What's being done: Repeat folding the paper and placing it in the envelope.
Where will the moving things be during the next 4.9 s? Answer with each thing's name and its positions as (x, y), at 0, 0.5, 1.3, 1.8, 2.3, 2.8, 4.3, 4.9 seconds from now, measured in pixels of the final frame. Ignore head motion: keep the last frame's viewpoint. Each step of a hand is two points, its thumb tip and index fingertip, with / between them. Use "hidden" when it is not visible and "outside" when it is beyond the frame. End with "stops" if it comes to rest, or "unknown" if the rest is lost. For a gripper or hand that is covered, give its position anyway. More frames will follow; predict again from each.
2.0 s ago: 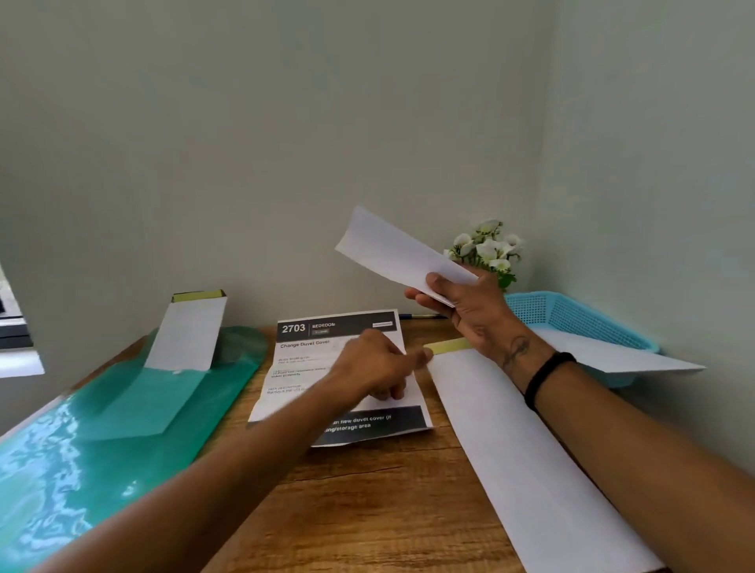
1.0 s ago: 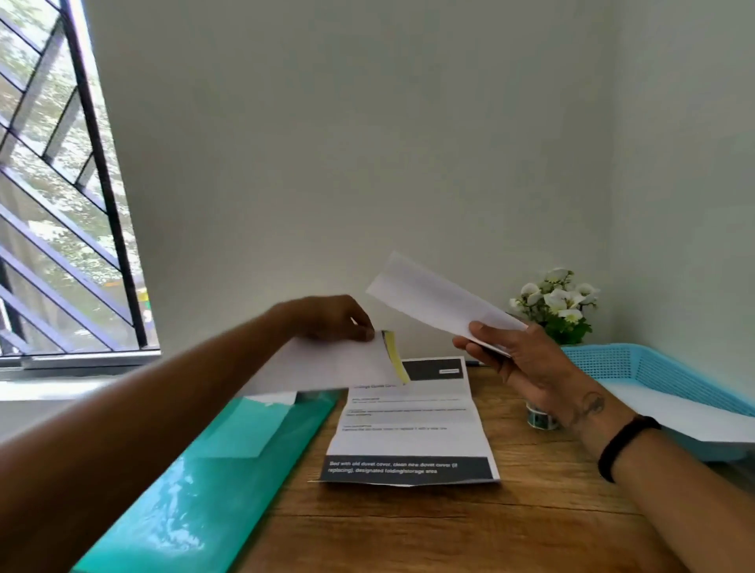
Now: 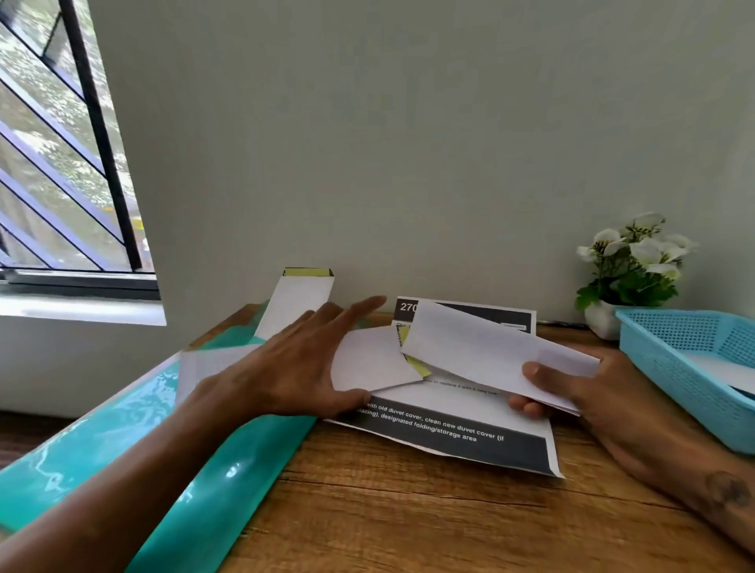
folded white paper: (498, 358) (495, 347) (482, 376) (465, 380) (473, 378) (460, 346) hidden hidden
white envelope with yellow flap: (309, 369) (283, 379) (271, 369) (296, 379) (323, 355) (307, 339) (594, 509) (622, 491)
left hand: (378, 395)/(381, 292) (355, 313)/(354, 314) (341, 297)/(311, 337) (413, 375)/(405, 326) (409, 406)/(418, 304) (402, 382)/(403, 288) (493, 369)/(500, 372) (517, 333)/(515, 348)
right hand: (527, 366)/(526, 355) (527, 357)/(535, 344) (521, 396)/(506, 373) (504, 388)/(493, 363) (487, 363)/(487, 346) (490, 374)/(489, 353) (533, 374)/(511, 364) (539, 317)/(524, 335)

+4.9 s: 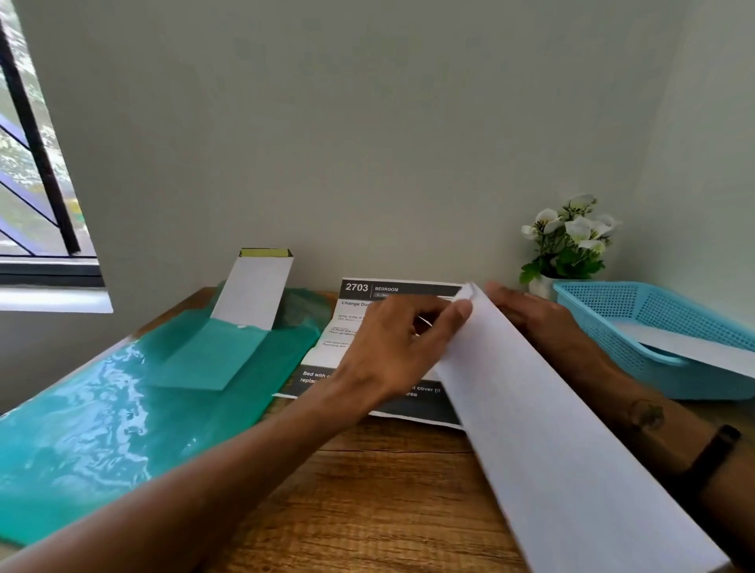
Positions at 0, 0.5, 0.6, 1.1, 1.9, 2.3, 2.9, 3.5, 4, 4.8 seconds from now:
white envelope with yellow flap: (543, 425) (479, 419) (449, 407) (435, 377) (432, 386) stops
small patterned tape roll: (556, 341) (556, 341) (556, 341) (556, 341) (487, 318) (459, 350) (456, 340) (452, 350) (458, 354) (460, 356)
left hand: (463, 301)/(462, 316) (409, 296)/(411, 311) (392, 302)/(393, 310) (415, 318)/(404, 304) (451, 333)/(441, 308) (475, 363)/(460, 312) (461, 369)/(463, 317) (456, 377)/(459, 333) (458, 380)/(459, 346) (476, 387)/(466, 361)
right hand: (484, 287)/(472, 305) (441, 316)/(422, 297) (435, 325)/(431, 296) (450, 330)/(450, 322) (492, 351)/(490, 301) (454, 382)/(453, 316) (479, 362)/(473, 322) (475, 359)/(466, 349) (483, 356)/(482, 352) (522, 311)/(521, 316)

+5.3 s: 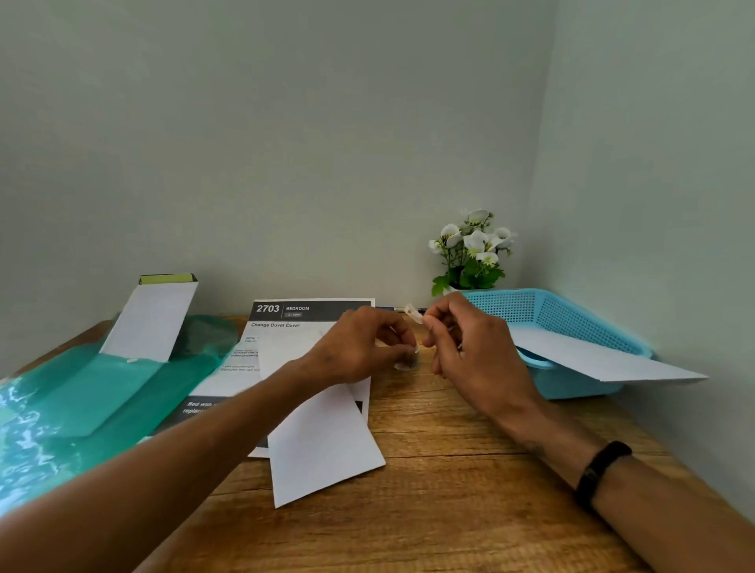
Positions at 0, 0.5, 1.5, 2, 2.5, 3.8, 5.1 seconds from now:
white envelope with yellow flap: (309, 404) (309, 404) (307, 409) (298, 380) (326, 288) (320, 283) (298, 289)
small piece of tape: (413, 313) (381, 328) (352, 396) (362, 366) (368, 359) (365, 375) (351, 380)
left hand: (412, 343)/(411, 344) (377, 328)/(381, 336) (271, 365)/(232, 347) (333, 429)/(321, 391) (332, 365)/(333, 348) (334, 374)/(335, 349) (335, 370)/(316, 349)
right hand: (425, 317)/(424, 316) (395, 345)/(389, 326) (344, 410)/(358, 365) (351, 389)/(361, 338) (362, 359)/(381, 323) (360, 371)/(384, 345) (366, 384)/(373, 347)

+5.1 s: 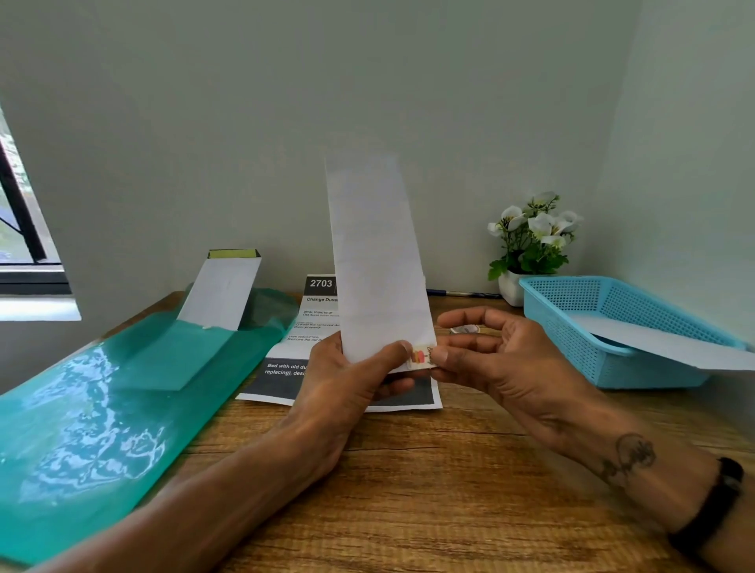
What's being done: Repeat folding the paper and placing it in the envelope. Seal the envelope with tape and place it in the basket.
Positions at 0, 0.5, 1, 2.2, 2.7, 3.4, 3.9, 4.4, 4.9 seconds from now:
white envelope with yellow flap: (377, 262) (374, 268) (354, 303) (425, 268) (608, 208) (639, 317) (627, 325) (639, 327) (639, 327)
printed paper sheet: (344, 338) (344, 338) (344, 338) (344, 338) (344, 338) (344, 338) (344, 338) (352, 344) (382, 365)
small piece of tape: (421, 356) (420, 361) (415, 367) (349, 373) (544, 198) hidden hidden hidden hidden
left hand: (408, 344)/(385, 324) (423, 376)/(385, 334) (355, 301)/(342, 291) (444, 258)/(422, 215) outside outside (680, 354)/(670, 326) (341, 367)/(327, 341) (340, 322)/(314, 298)
right hand: (438, 359)/(442, 325) (439, 368)/(440, 331) (429, 351)/(433, 333) (585, 180)/(523, 110) outside outside (721, 353)/(699, 322) (440, 353)/(440, 363) (424, 326)/(439, 308)

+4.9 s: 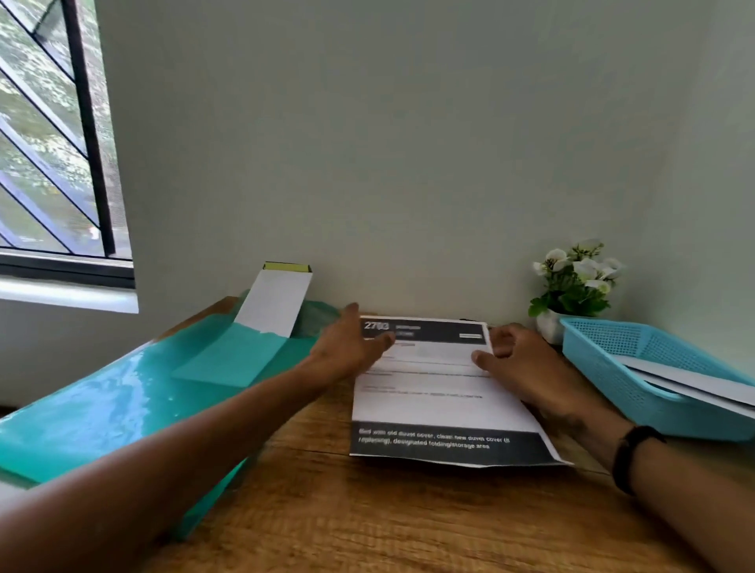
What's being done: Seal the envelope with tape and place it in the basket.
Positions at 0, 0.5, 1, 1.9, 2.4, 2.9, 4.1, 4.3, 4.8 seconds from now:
printed paper sheet: (434, 386) (452, 385) (441, 396) (426, 366) (412, 356) (417, 339) (387, 333) (395, 343) (423, 340)
left hand: (394, 341)/(368, 316) (385, 343)/(382, 331) (363, 336)/(372, 331) (376, 339)/(377, 329) (361, 300)/(371, 324) (375, 331)/(370, 301) (405, 339)/(384, 327) (416, 344)/(392, 326) (372, 306)/(363, 298)
right hand: (472, 354)/(485, 339) (505, 332)/(513, 316) (516, 338)/(502, 335) (482, 351)/(486, 321) (480, 359)/(462, 340) (494, 322)/(491, 305) (464, 358)/(433, 341) (444, 352)/(436, 344) (462, 345)/(456, 344)

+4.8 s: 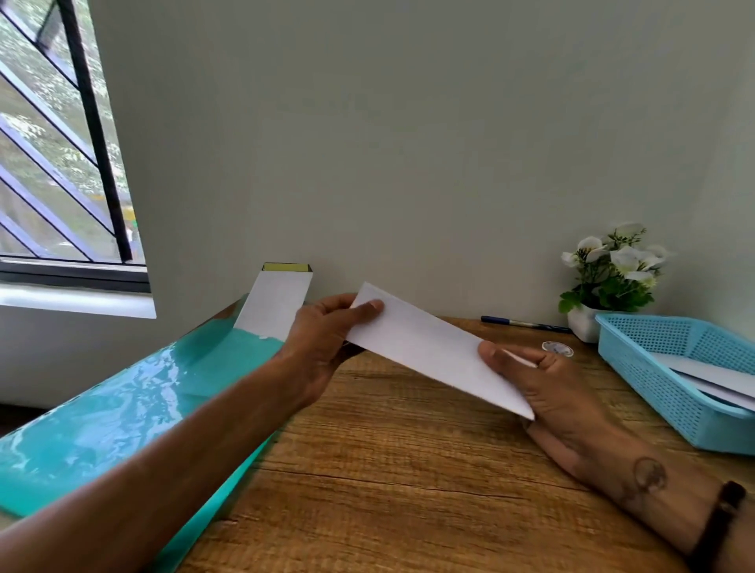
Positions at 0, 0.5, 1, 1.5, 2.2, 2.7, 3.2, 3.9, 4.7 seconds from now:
printed paper sheet: (439, 350) (448, 373) (450, 367) (293, 461) (242, 444) (427, 366) (517, 363) (534, 369) (545, 351)
white envelope with yellow flap: (263, 327) (263, 327) (263, 327) (264, 326) (286, 233) (270, 314) (336, 385) (342, 391) (332, 376)
left hand: (382, 311)/(374, 301) (407, 325)/(407, 333) (312, 316)/(273, 287) (257, 326)/(249, 322) (278, 210)/(282, 210) (287, 277)/(302, 293) (430, 408)/(421, 346) (436, 419)/(417, 335) (379, 313)/(381, 317)
right hand: (483, 352)/(477, 349) (482, 347)/(472, 349) (477, 365)/(481, 347) (336, 403)/(330, 398) (283, 389)/(270, 387) (469, 365)/(467, 367) (562, 366)/(560, 353) (576, 362)/(574, 329) (596, 360)/(603, 319)

